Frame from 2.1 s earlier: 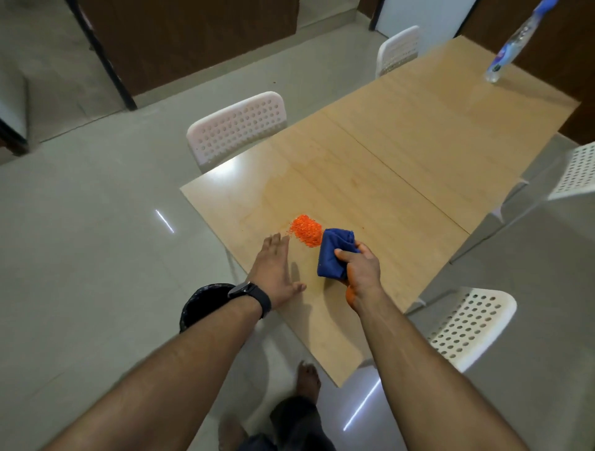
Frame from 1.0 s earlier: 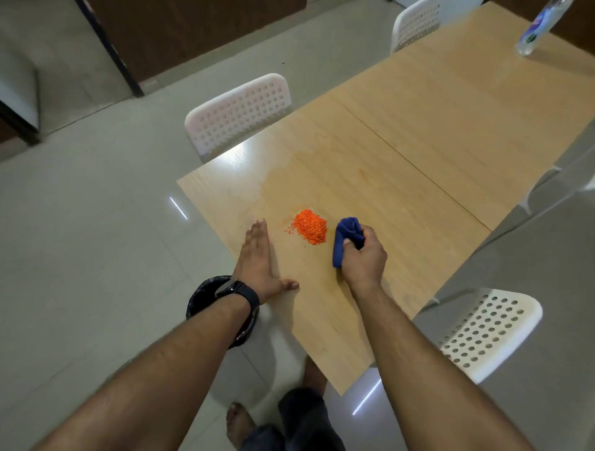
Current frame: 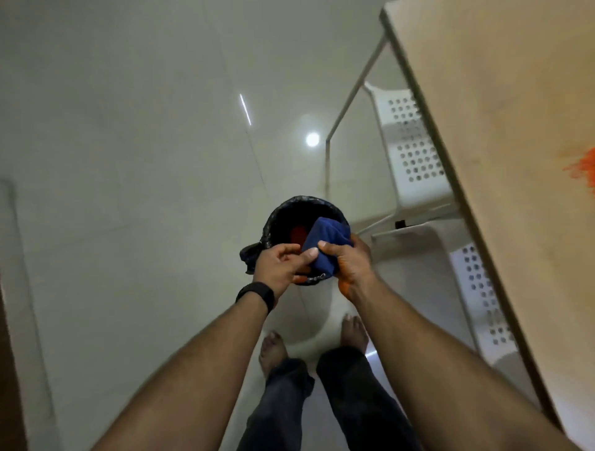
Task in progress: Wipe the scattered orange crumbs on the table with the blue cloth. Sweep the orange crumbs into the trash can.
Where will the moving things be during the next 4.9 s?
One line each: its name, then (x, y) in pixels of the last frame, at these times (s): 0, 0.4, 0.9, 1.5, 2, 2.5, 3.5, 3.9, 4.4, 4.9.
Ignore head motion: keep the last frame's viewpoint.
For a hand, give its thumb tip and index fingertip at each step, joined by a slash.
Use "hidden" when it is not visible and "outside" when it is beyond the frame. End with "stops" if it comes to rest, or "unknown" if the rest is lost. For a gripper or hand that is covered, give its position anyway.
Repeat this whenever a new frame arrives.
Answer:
blue cloth: (326, 244) (323, 247) (321, 245) (346, 247) (494, 241) outside outside (536, 232) outside outside
black lined trash can: (303, 237) (303, 237) (304, 243) (310, 247) (409, 244) (464, 260) (480, 259) (465, 253) (476, 231) (468, 228)
pile of orange crumbs: (586, 168) (586, 168) (586, 168) (586, 168) (586, 168) (586, 168) (570, 171) (573, 171) (545, 169) (519, 172)
left hand: (315, 254)/(303, 250) (291, 253)/(292, 254) (276, 252)/(260, 247) (273, 270)/(270, 276) (319, 270)/(320, 273) (367, 291)/(359, 288) (386, 287)/(387, 295) (382, 284)/(379, 291) (395, 266)/(390, 271) (386, 259)/(385, 264)
right hand: (317, 247)/(328, 232) (319, 251)/(328, 242) (317, 248)/(326, 238) (343, 253)/(356, 232) (489, 254)/(511, 220) outside outside (550, 258)/(522, 221) outside outside

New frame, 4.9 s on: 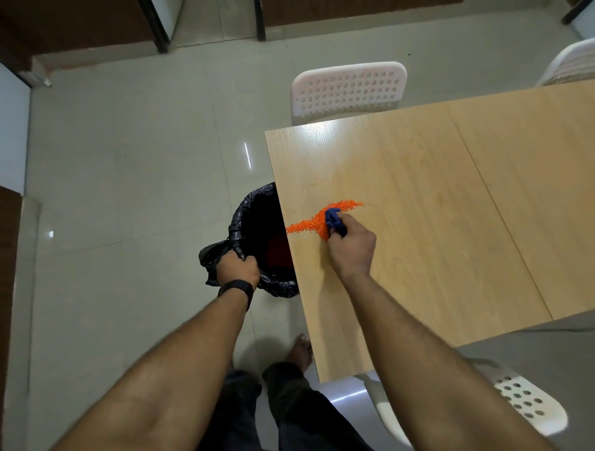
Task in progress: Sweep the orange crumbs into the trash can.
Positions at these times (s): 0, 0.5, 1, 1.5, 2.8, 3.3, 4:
blue cloth: (334, 222) (289, 233) (372, 194) (325, 196) (315, 211) (284, 236) (266, 256)
pile of orange crumbs: (321, 219) (322, 209) (321, 210) (306, 213) (297, 237) (273, 254) hidden
right hand: (335, 232)/(336, 213) (293, 245)/(283, 226) (375, 200)/(371, 191) (331, 201)/(324, 185) (330, 220)/(318, 202) (293, 246)/(281, 224) (276, 261)/(265, 242)

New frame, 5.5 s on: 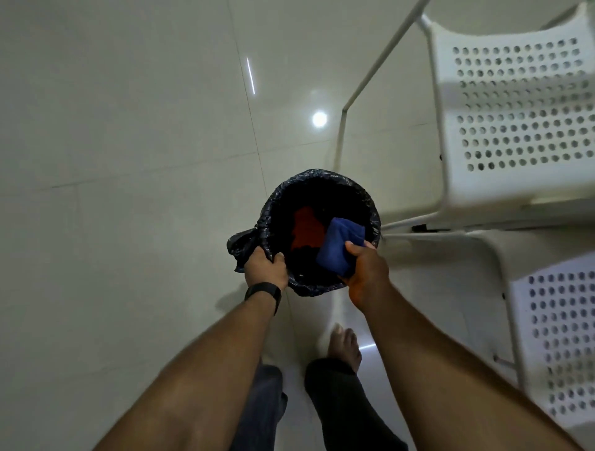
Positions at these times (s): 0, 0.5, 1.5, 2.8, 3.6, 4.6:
blue cloth: (340, 246) (340, 243) (334, 276) hidden hidden hidden
black lined trash can: (318, 231) (326, 221) (326, 221) (326, 221) (326, 221) hidden
left hand: (278, 254)/(273, 255) (311, 229)/(282, 206) (329, 249)/(326, 248) unknown
right hand: (345, 248)/(349, 236) (342, 239)/(343, 231) (337, 263)/(338, 253) unknown

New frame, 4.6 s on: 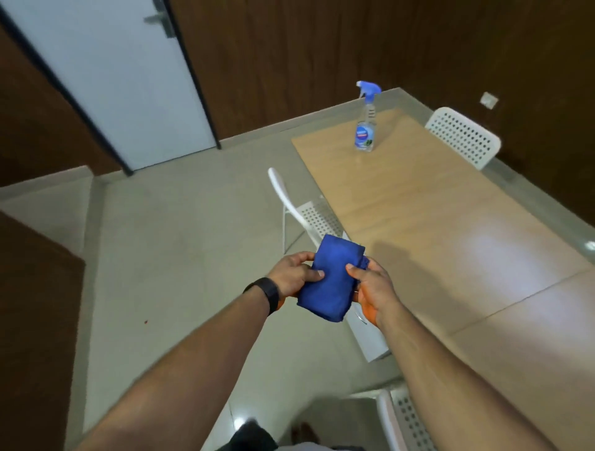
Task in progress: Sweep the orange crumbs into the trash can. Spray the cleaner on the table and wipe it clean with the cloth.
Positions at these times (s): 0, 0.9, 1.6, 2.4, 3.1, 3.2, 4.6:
blue cloth: (332, 278) (370, 219) (360, 210) (373, 199) stops
clear spray bottle with blue nozzle: (366, 123) (366, 123) (366, 123) (366, 123) (368, 136) (367, 139) (383, 142)
left hand: (321, 277)/(322, 262) (347, 208)/(363, 204) (351, 184)/(358, 180) (338, 135)/(343, 129) (359, 130)/(378, 121) (359, 134)/(381, 120) (361, 136)/(385, 116)
right hand: (344, 270)/(345, 260) (379, 222)/(387, 213) (372, 177)/(387, 178) (356, 111)/(379, 105) (380, 95)/(382, 102) (383, 97)/(382, 105) (397, 99)/(394, 107)

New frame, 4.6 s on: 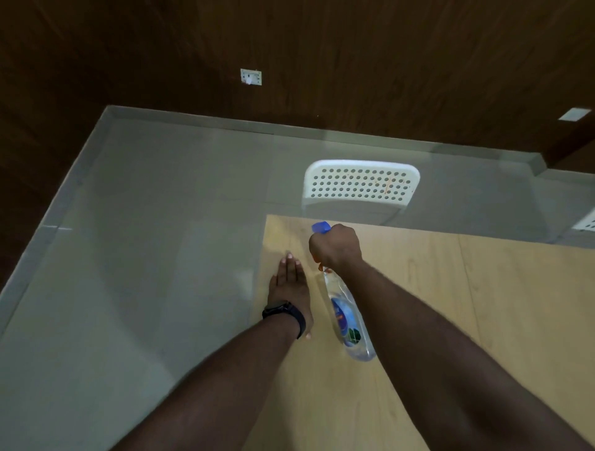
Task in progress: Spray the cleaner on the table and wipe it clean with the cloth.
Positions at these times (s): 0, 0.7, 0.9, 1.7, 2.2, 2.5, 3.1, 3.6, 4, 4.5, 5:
clear spray bottle with blue nozzle: (344, 305) (452, 332) (471, 354) outside outside outside outside (339, 419) (368, 375) (415, 413) outside
left hand: (309, 332)/(294, 259) (392, 348)/(383, 279) (389, 347)/(388, 285) outside/(432, 406) outside outside outside/(254, 425) (302, 400)/(267, 336) (328, 367)/(301, 301) (353, 387)/(327, 316) (360, 449)/(320, 368)
right hand: (318, 243)/(318, 251) (462, 273)/(458, 274) (479, 294)/(475, 294) outside outside outside outside (294, 344)/(302, 352) (353, 300)/(351, 307) (396, 339)/(392, 343) (388, 418)/(388, 425)

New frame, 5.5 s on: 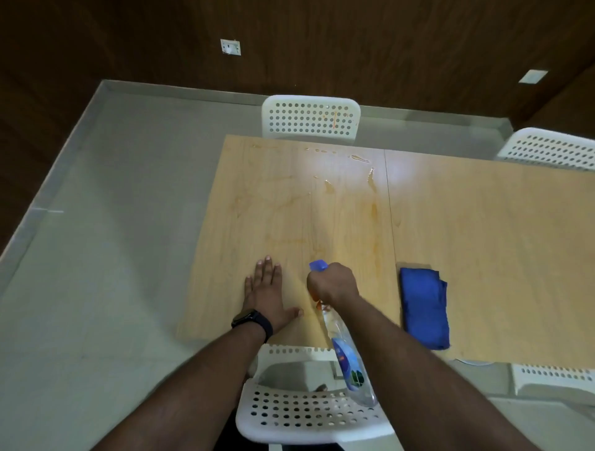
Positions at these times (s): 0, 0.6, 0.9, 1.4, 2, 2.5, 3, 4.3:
blue cloth: (425, 308) (425, 308) (417, 315) (406, 312) (409, 307) (391, 310) (378, 312) (377, 289)
clear spray bottle with blue nozzle: (343, 346) (404, 325) (492, 293) (526, 275) stops
left hand: (302, 306)/(273, 261) (344, 297)/(345, 256) (436, 306)/(427, 264) (446, 317)/(445, 277) (449, 315)/(449, 280) (423, 317)/(424, 283) (406, 307)/(390, 277) (405, 286)/(394, 256)
right hand: (317, 280)/(317, 287) (414, 276)/(402, 276) (519, 255)/(517, 254) (559, 255)/(562, 246) (546, 272)/(568, 253) (462, 323)/(485, 314) (414, 279)/(410, 257) (418, 264)/(422, 245)

